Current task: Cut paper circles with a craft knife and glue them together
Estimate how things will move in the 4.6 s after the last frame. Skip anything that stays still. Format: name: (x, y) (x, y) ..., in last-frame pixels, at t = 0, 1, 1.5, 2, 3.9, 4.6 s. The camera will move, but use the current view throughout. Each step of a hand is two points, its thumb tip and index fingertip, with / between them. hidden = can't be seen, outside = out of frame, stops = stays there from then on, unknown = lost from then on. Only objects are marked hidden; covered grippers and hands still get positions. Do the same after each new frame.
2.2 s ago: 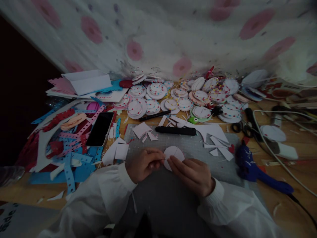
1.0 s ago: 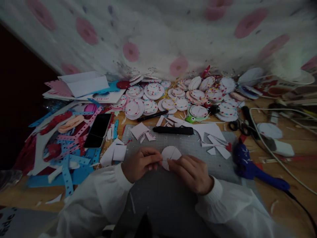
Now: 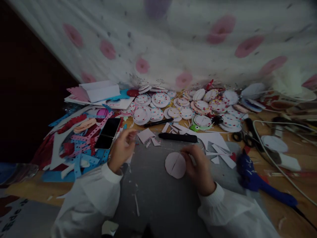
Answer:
left hand: (134, 140)/(136, 132) (101, 123)/(106, 121) (97, 126)/(104, 122) (96, 131)/(109, 132) unknown
right hand: (184, 152)/(181, 154) (173, 161)/(170, 165) stops

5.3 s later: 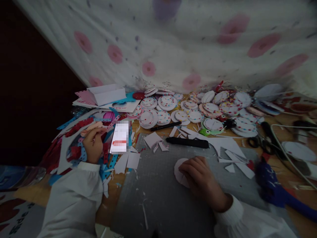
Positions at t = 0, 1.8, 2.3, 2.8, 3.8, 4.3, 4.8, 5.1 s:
thin translucent strip: hidden hidden hidden (192, 153) (178, 148) (193, 152) (188, 158) (188, 161)
right hand: (183, 169)/(180, 172) (212, 160)/(208, 163) (208, 164)/(205, 168) (209, 157)/(207, 158) (198, 170)/(193, 163) (201, 155)/(197, 153) (196, 158)/(193, 159) (194, 157)/(192, 159)

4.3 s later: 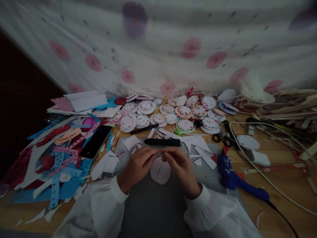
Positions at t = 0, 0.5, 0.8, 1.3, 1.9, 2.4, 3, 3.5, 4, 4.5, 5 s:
thin translucent strip: (160, 152) (157, 157) (157, 160) (156, 158) (156, 160) (156, 156) (156, 158) (158, 157) (158, 159) (157, 160) (155, 159)
left hand: (156, 157)/(161, 154) (152, 160)/(155, 162) (153, 163)/(156, 165) (148, 161)/(155, 163) (153, 161)/(156, 165) (149, 159)/(156, 157) (148, 161)/(156, 159) (150, 162)/(158, 161) (150, 163)/(157, 159) (152, 162)/(158, 164) (147, 161)/(155, 159)
right hand: (165, 153)/(163, 152) (162, 156)/(160, 157) (160, 156)/(160, 158) (160, 157)/(159, 156) (163, 157)/(161, 161) (159, 160)/(158, 153) (161, 159)/(157, 156) (162, 155)/(162, 152) (162, 156)/(160, 155) (163, 157)/(160, 160) (160, 157)/(158, 156)

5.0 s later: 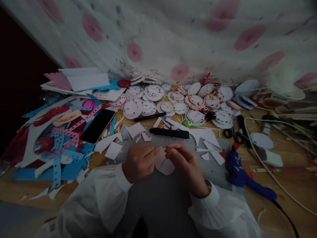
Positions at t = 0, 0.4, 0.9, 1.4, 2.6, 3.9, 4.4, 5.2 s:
thin translucent strip: (165, 151) (166, 152) (166, 152) (167, 151) (165, 155) (170, 191) (171, 169) (176, 176)
left hand: (155, 152)/(164, 150) (159, 153)/(164, 150) (159, 153)/(165, 149) (158, 155)/(165, 151) (161, 154)/(150, 158) (144, 205)/(146, 200) (142, 178)/(147, 176) (134, 174)/(142, 172)
right hand: (171, 150)/(168, 147) (172, 149)/(169, 148) (172, 149)/(170, 149) (171, 151)/(170, 151) (170, 154)/(171, 159) (199, 189)/(197, 194) (194, 161)/(192, 168) (193, 176)/(190, 182)

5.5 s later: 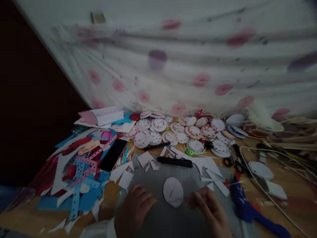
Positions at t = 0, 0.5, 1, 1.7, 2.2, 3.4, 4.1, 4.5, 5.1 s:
white paper circle with a center line: (173, 192) (173, 192) (173, 192) (173, 192) (173, 192) (173, 192) (173, 192) (171, 181) (161, 171)
thin translucent strip: (184, 197) (182, 192) (180, 187) (180, 189) hidden (217, 168) (211, 175) (214, 165) (195, 169)
left hand: (151, 203)/(156, 201) (150, 192)/(155, 193) (151, 190)/(156, 191) (151, 191)/(156, 192) (152, 190)/(158, 189) (163, 168)/(152, 189) (161, 171)/(167, 170) (177, 185)/(171, 175) (158, 173)/(162, 166)

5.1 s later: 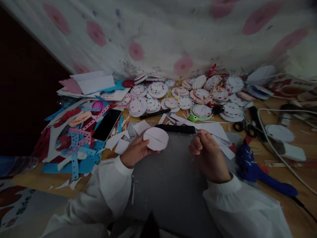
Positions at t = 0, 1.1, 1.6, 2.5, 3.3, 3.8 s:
white paper circle with a center line: (156, 139) (148, 144) (149, 143) hidden (146, 135) (146, 135)
thin translucent strip: (196, 134) (198, 157) (198, 156) (185, 163) (183, 166) (181, 164)
left hand: (151, 140)/(157, 133) (151, 162)/(150, 133) (149, 152)/(155, 132) unknown
right hand: (201, 133)/(199, 135) (211, 133)/(210, 132) (212, 133)/(213, 132) (197, 134)/(197, 136) (194, 139)/(194, 140) (191, 140)/(191, 140)

